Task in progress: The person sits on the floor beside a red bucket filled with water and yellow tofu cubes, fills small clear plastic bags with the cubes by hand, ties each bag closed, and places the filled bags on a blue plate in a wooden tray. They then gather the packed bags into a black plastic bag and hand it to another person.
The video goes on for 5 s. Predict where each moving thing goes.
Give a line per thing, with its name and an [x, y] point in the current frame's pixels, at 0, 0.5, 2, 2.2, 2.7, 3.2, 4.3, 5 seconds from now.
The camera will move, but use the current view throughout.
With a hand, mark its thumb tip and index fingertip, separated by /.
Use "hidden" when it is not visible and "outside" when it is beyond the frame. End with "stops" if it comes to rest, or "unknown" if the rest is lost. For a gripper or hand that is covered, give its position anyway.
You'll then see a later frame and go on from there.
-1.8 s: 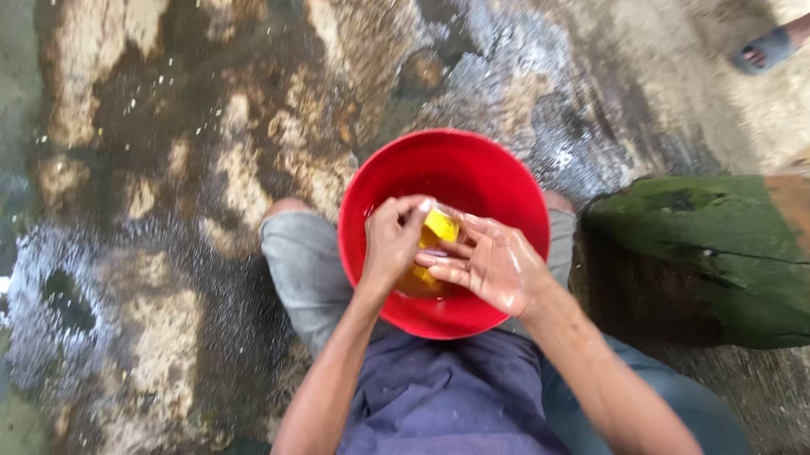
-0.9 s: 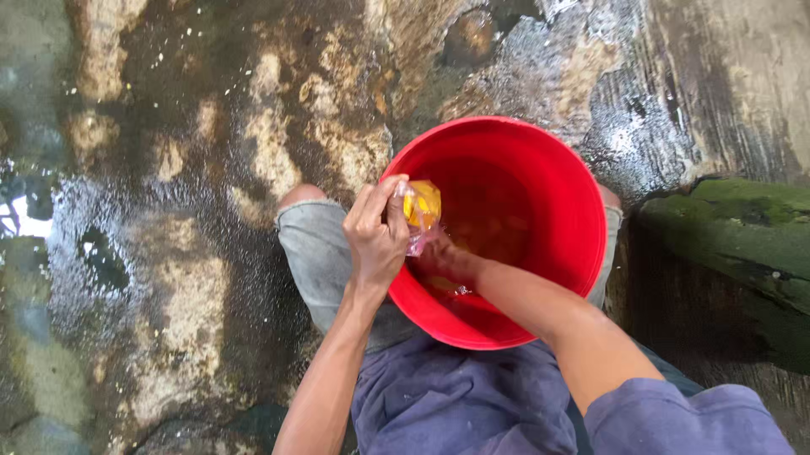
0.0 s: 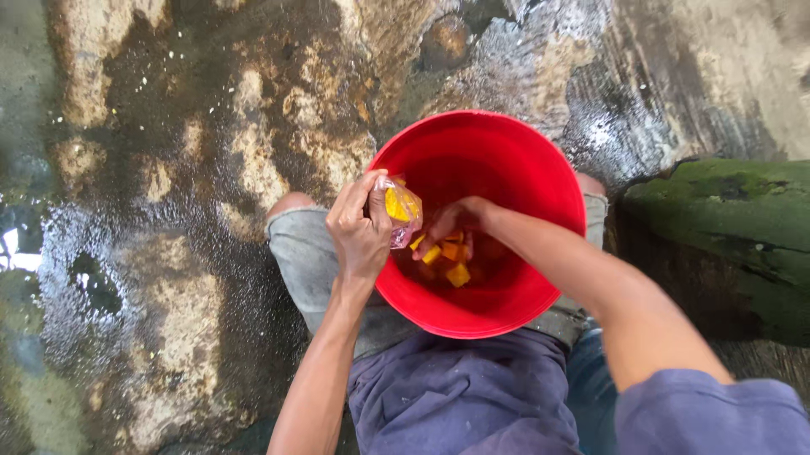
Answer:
clear plastic bag of tofu: [400, 212] [421, 225] [410, 211] [410, 209] [410, 214] [409, 212] [413, 213] [419, 226]
handful of yellow tofu cubes: hidden hidden hidden hidden hidden [447, 238] [459, 200] [435, 223]
left hand: [378, 179]/[380, 173] [424, 188]/[427, 185] [390, 196]/[389, 189] [392, 195]/[391, 187] [392, 195]/[391, 188] [395, 194]/[393, 187] [396, 195]/[395, 185] [414, 200]/[415, 193]
right hand: [418, 251]/[430, 259] [449, 198]/[423, 231] [423, 249]/[418, 247] [423, 252]/[420, 250] [424, 242]/[421, 246] [425, 215]/[419, 224] [435, 177]/[438, 199] [463, 211]/[426, 212]

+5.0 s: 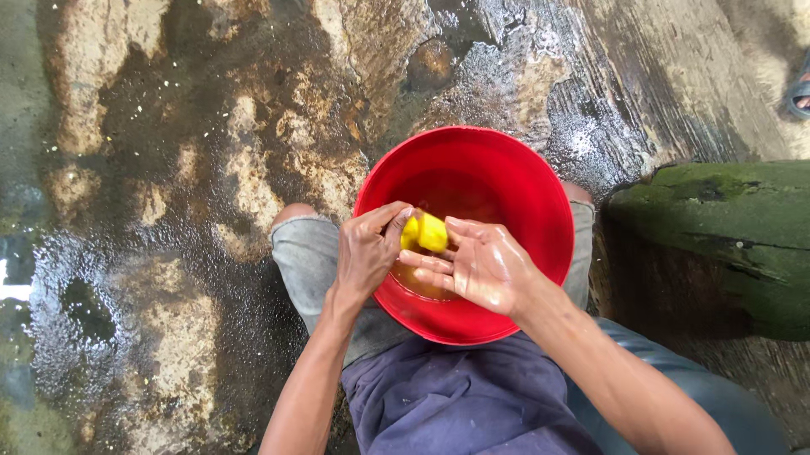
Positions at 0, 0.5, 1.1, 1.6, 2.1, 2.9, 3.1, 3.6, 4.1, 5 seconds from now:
clear plastic bag of tofu: [413, 235] [416, 221] [416, 224] [424, 248] [430, 214] [318, 190] [315, 210] [346, 200] [362, 158] [600, 342]
left hand: [407, 210]/[408, 204] [395, 203]/[392, 198] [396, 202]/[393, 195] [416, 209]/[420, 206] [382, 165]/[377, 147] [244, 212]/[233, 140] [328, 226]/[259, 107] [328, 8]/[350, 79] [402, 131]/[414, 6] [607, 437]/outside
right hand: [454, 219]/[419, 221] [440, 229]/[444, 231] [442, 268]/[433, 262] [457, 215]/[437, 218] [502, 231]/[492, 217] [367, 126]/[382, 108] [370, 144]/[373, 133] [430, 158]/[389, 145] outside [387, 290]/[375, 271]

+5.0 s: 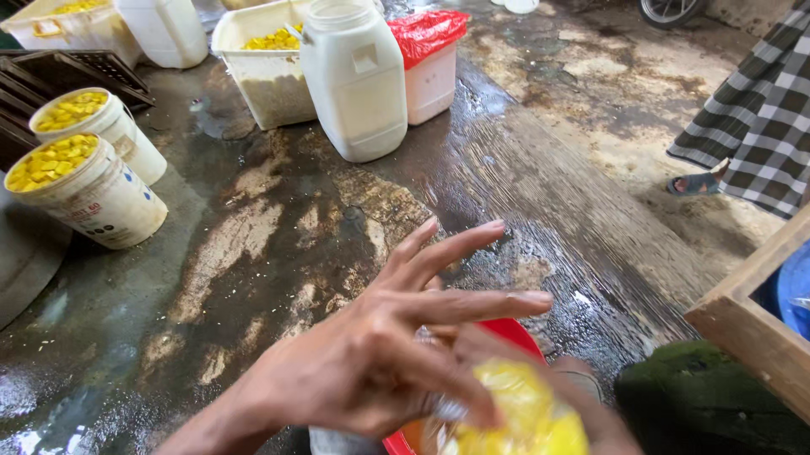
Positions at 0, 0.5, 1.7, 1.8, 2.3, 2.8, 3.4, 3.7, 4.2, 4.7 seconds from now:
clear plastic bag of tofu: [513, 411] [360, 340] [370, 350] [364, 357] [364, 349] [357, 349] [351, 356] [373, 356] [396, 401] outside
left hand: [463, 395]/[487, 421] [348, 307]/[355, 297] [373, 349]/[370, 343] [377, 356]/[379, 353] [375, 359]/[376, 347] [364, 350]/[370, 346] [364, 343]/[369, 324] [378, 336]/[386, 331] [387, 384]/[402, 350] outside
right hand: [385, 371]/[379, 353] [370, 300]/[373, 293] [385, 342]/[383, 332] [385, 344]/[385, 334] [381, 350]/[379, 345] [374, 350]/[374, 340] [378, 367]/[373, 357] [375, 332]/[369, 323] [408, 371]/[414, 355] unknown

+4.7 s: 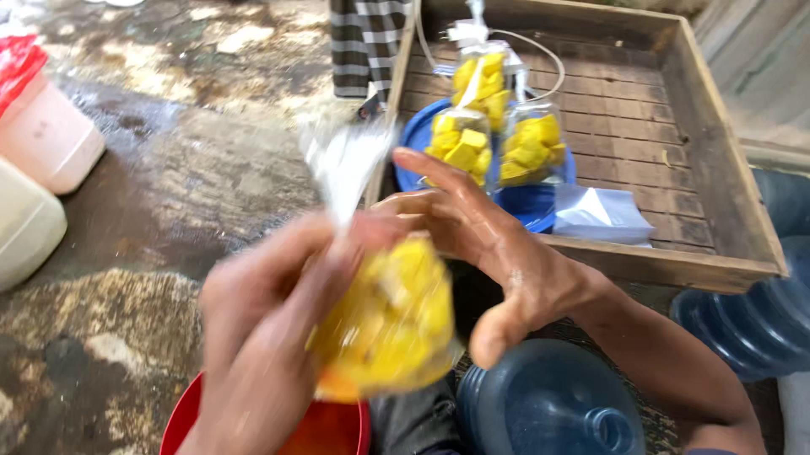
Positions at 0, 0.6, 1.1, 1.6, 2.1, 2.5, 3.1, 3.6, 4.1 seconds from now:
clear plastic bag of tofu: [380, 310] [632, 110] [478, 35] [415, 76] [428, 99] [428, 99] [428, 99] [428, 99] hidden
clear plastic bag: hidden hidden hidden hidden hidden [605, 225] [700, 188] [635, 226] [264, 300]
left hand: [341, 261]/[375, 253] [580, 241]/[573, 197] [555, 237]/[558, 208] [569, 228]/[558, 201] [565, 225]/[561, 215] [584, 214]/[587, 194] [580, 232]/[574, 234] [543, 222]/[532, 156] [228, 348]/[244, 330]
right hand: [493, 359]/[395, 157] [618, 104]/[626, 62] [447, 46]/outside [420, 101]/[386, 50] [512, 76]/[505, 42] [592, 226]/[605, 216] [767, 146]/[742, 148] [611, 140]/[595, 182] [272, 237]/[289, 232]

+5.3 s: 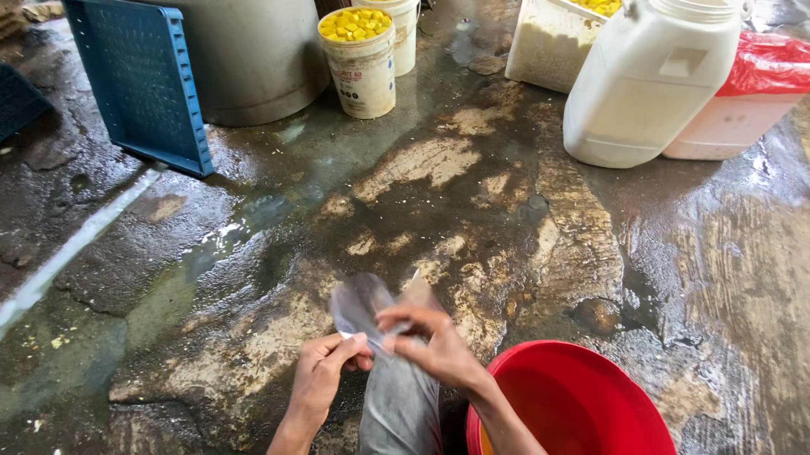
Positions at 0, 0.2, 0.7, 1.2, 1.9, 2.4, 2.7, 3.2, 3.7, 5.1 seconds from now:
clear plastic bag: [367, 310] [400, 329] [436, 430] [429, 379] [432, 413] [396, 420] [385, 454] [402, 442] [394, 453] [453, 437]
left hand: [359, 338]/[368, 352] [381, 344]/[380, 372] [421, 358]/[420, 352] [428, 337]/[416, 326] [385, 380]/[391, 398] [370, 406]/[372, 392] [356, 440]/[360, 432] [378, 436]/[380, 418] [366, 442]/[370, 430] [424, 418]/[433, 405]
right hand: [389, 339]/[384, 309] [387, 374]/[379, 353] [438, 369]/[442, 371] [434, 387]/[440, 393] [465, 430]/[476, 431] [492, 432]/[494, 422] [482, 453]/[484, 443] [494, 454]/[496, 446] outside/[498, 454] outside

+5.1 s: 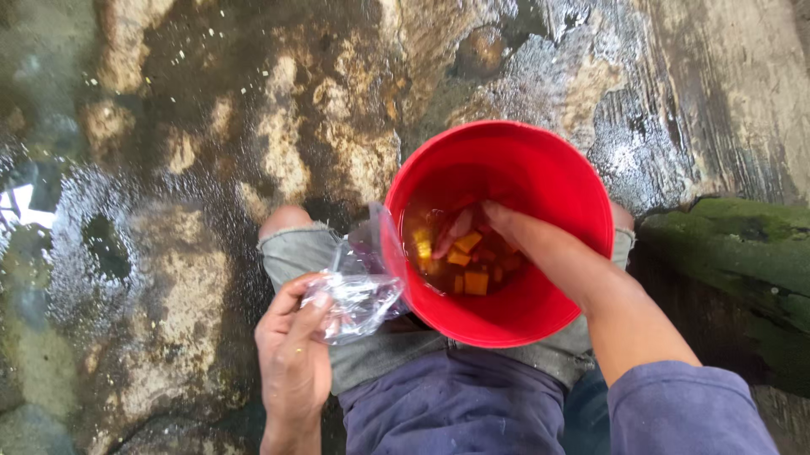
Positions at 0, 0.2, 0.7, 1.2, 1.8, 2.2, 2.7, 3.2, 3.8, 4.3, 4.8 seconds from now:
clear plastic bag: [361, 291] [373, 264] [476, 207] [455, 203] [439, 220] [441, 223] [446, 225] [456, 247] [446, 230] [438, 229] [450, 247]
handful of yellow tofu cubes: [463, 248] [455, 251] [518, 231] [471, 226] hidden hidden hidden hidden hidden hidden hidden
handful of yellow tofu cubes: hidden hidden hidden hidden hidden hidden [495, 247] [482, 238] hidden hidden hidden
left hand: [317, 300]/[322, 277] [346, 286]/[343, 254] [484, 191]/[489, 184] [464, 203]/[466, 195] [431, 207]/[436, 189] [428, 209]/[432, 187] [440, 200]/[440, 195] [457, 206]/[455, 201] [410, 218]/[406, 215] [405, 217]/[403, 213] [439, 211]/[438, 205]
right hand: [447, 255]/[448, 252] [445, 259]/[446, 258] [508, 196]/[490, 204] [489, 200]/[469, 199] [475, 253]/[470, 244] [466, 280]/[460, 273] [480, 253]/[472, 248] [494, 221]/[458, 220] [466, 214]/[460, 204] [468, 232]/[466, 225] [475, 208]/[451, 221]

